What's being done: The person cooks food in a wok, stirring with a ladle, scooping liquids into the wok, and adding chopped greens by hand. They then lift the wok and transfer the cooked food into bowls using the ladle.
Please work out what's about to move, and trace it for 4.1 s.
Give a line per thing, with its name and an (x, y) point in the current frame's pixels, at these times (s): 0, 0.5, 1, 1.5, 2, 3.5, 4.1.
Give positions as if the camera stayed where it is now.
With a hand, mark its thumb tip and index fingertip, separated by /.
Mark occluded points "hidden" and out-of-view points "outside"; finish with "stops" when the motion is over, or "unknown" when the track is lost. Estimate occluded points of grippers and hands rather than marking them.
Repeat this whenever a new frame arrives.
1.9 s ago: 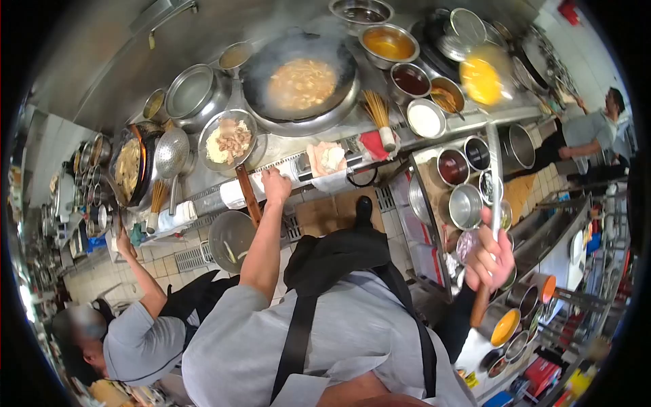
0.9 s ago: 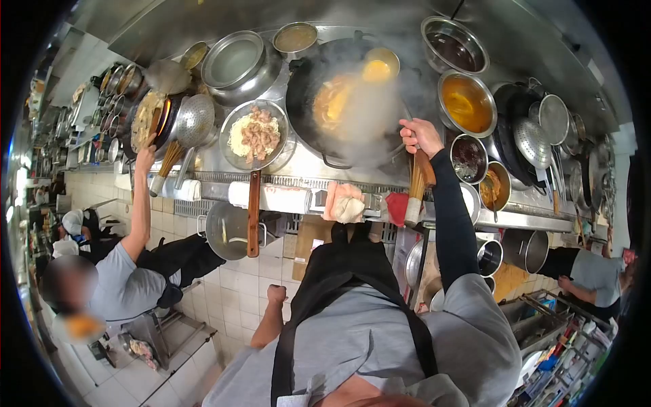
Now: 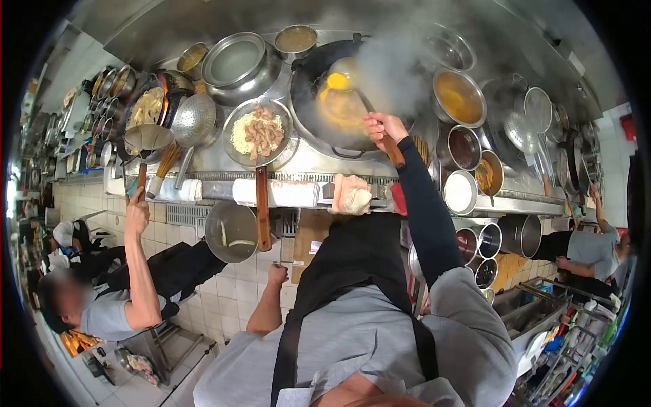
long steel ladle with wooden handle: (363, 101) (403, 123) (385, 128) (369, 147) (396, 171) (406, 187) (382, 147)
handful of chopped greens: hidden hidden hidden hidden (480, 362) (466, 350) (482, 345)
left hand: (285, 267)/(285, 267) (289, 268)/(289, 267) (342, 218)/(347, 222) (373, 196)/(368, 198) (382, 193)/(374, 202) (389, 204)/(382, 213) (360, 185)/(357, 187)
right hand: (371, 113)/(366, 117) (407, 139)/(410, 143) (378, 157)/(380, 151) (363, 179)/(369, 167) (473, 332)/(474, 328) (459, 349)/(464, 347) (482, 346)/(484, 347)

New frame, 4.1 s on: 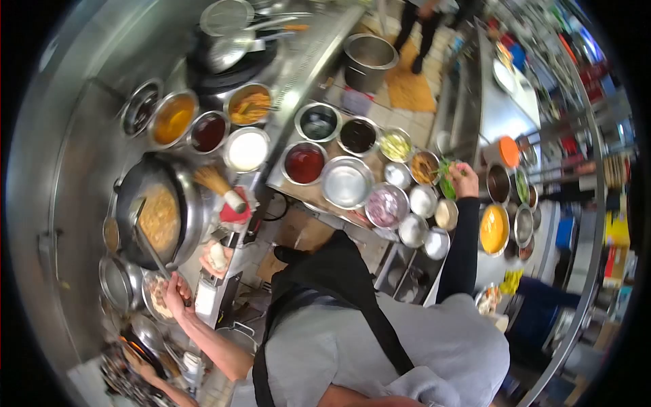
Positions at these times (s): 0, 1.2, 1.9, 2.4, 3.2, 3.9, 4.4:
long steel ladle with wooden handle: (150, 247) (127, 281) (130, 270) (126, 214) (179, 137) (159, 173) (120, 213)
small white cloth: (217, 257) (217, 257) (217, 257) (217, 257) (212, 257) (251, 321) (259, 320)
handful of chopped greens: (446, 171) (121, 201) (152, 223) stops
left hand: (173, 273)/(174, 276) (154, 303)/(154, 302) (158, 289)/(158, 289) (191, 276)/(189, 274) (214, 258)/(212, 265) (253, 312)/(256, 315) (257, 316)/(258, 315)
right hand: (450, 168)/(453, 165) (120, 205)/(123, 202) (147, 225)/(144, 219) (146, 236)/(145, 232) (197, 152)/(201, 148) (181, 185)/(181, 185) (141, 230)/(142, 228)

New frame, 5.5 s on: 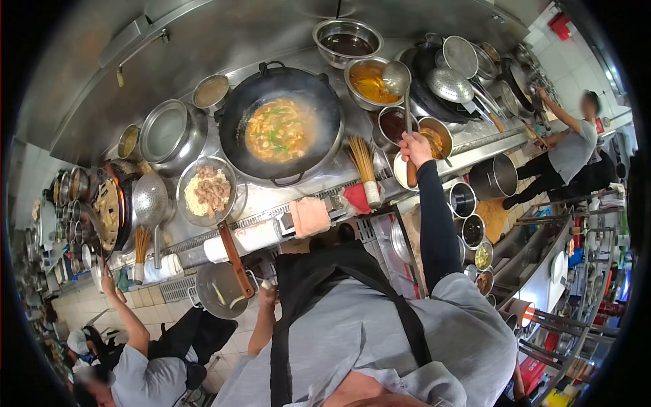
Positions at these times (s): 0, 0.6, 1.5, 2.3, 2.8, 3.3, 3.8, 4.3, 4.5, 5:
long steel ladle with wooden handle: (408, 114) (328, 146) (352, 116) (309, 119) (326, 152) (313, 131) (339, 165) stops
small white cloth: (267, 285) (266, 283) (266, 287) (270, 276) (273, 268) (272, 272) stops
left hand: (276, 286)/(273, 286) (277, 284)/(273, 283) (273, 290)/(269, 290) (281, 282)/(276, 282) (284, 274)/(278, 275) (283, 282)/(279, 284) (282, 278)/(275, 277) stops
right hand: (403, 134)/(403, 137) (347, 165)/(335, 166) (360, 144)/(352, 144) (327, 167)/(318, 157) (336, 200)/(334, 197) (341, 188)/(330, 182) (347, 214)/(346, 210) (353, 210)/(350, 206) (354, 210)/(351, 205) (360, 202)/(354, 207)

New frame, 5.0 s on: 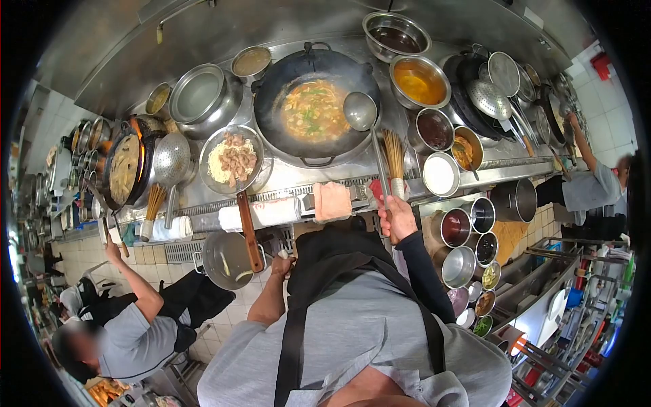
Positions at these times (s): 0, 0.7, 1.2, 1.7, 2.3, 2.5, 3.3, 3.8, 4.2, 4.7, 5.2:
long steel ladle with wooden handle: (377, 155) (377, 156) (390, 171) (325, 140) (379, 169) (340, 144) (351, 132) (393, 151) (358, 117) (340, 106) (354, 130)
small white cloth: (283, 254) (282, 252) (278, 251) (275, 254) (285, 235) (301, 230) (299, 185) (303, 161) (303, 160) (303, 162) (297, 163)
left hand: (294, 258)/(283, 257) (292, 256)/(280, 253) (290, 255)/(283, 253) (287, 256)/(280, 253) (298, 240)/(290, 234) (314, 234)/(306, 225) (285, 167)/(303, 175) (315, 155)/(316, 157) (315, 155)/(316, 158) (312, 152)/(316, 159) (310, 157)/(311, 160)
right hand: (388, 196)/(381, 200) (397, 203)/(394, 208) (427, 209)/(422, 183) (346, 175)/(346, 152) (412, 206)/(407, 181) (364, 182)/(361, 158) (376, 170)/(372, 146) (429, 194)/(423, 168) (375, 153)/(377, 136) (338, 137)/(346, 123) (394, 160)/(386, 140)

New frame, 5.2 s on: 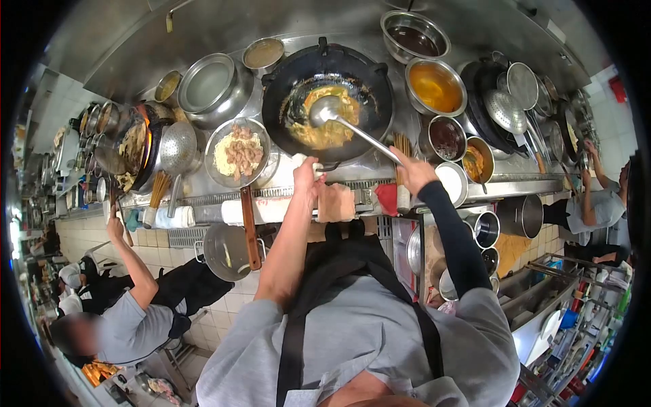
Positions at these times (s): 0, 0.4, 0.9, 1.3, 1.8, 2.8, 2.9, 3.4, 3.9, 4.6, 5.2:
long steel ladle with wooden handle: (363, 134) (364, 141) (365, 168) (347, 226) (365, 364) outside outside (357, 387) (341, 387) outside outside
black wok: (327, 105) (332, 103) (333, 107) (332, 134) (392, 323) (371, 377) (372, 377) (371, 381) (375, 372) (373, 396) (386, 393)
small white cloth: (302, 163) (307, 160) (317, 163) (288, 187) (307, 332) (330, 353) (331, 353) (331, 357) (333, 351) (334, 369) (347, 375)
stir-fried noodles: (324, 117) (336, 113) (330, 114) (326, 134) (393, 322) (368, 379) (370, 379) (366, 382) (368, 379) outside (378, 399)
left hand: (316, 157)/(317, 160) (318, 155)/(319, 159) (325, 155)/(330, 161) (299, 189)/(299, 185) (313, 337)/(319, 333) (327, 358)/(328, 355) (327, 359)/(329, 355) (327, 362)/(329, 359) (330, 358)/(330, 355) (329, 375)/(332, 371) (344, 380)/(347, 376)
right hand: (401, 169)/(395, 148) (369, 189)/(368, 179) (351, 214)/(356, 205) (331, 272)/(335, 263) (324, 385)/(329, 382) (309, 399)/(307, 397) (311, 403)/(307, 401) (320, 392)/(332, 392) (312, 392)/(312, 386) outside outside

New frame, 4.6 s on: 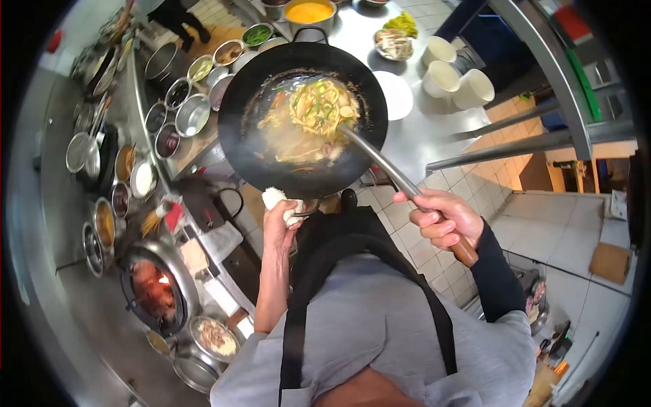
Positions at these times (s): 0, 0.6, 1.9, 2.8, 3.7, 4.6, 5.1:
long steel ladle with wooden handle: (378, 160) (428, 129) (345, 114) (309, 191) (426, 132) (334, 70) (371, 42)
black wok: (303, 120) (299, 104) (261, 127) (268, 161) (302, 106) (324, 53) (332, 36)
small white cloth: (279, 202) (276, 183) (256, 207) (258, 242) (268, 179) (272, 118) (264, 78)
stir-fried noodles: (310, 120) (308, 108) (273, 139) (272, 166) (310, 116) (334, 64) (343, 47)
left hand: (292, 202)/(292, 199) (288, 180)/(284, 178) (267, 202)/(266, 202) (268, 240)/(268, 238) (282, 178)/(279, 177) (285, 123)/(285, 121) (274, 85)/(275, 85)
right hand: (421, 196)/(400, 198) (435, 163)/(433, 165) (376, 166)/(377, 147) (353, 210)/(334, 217) (418, 185)/(426, 168) (360, 130)/(363, 111) (384, 94)/(393, 78)

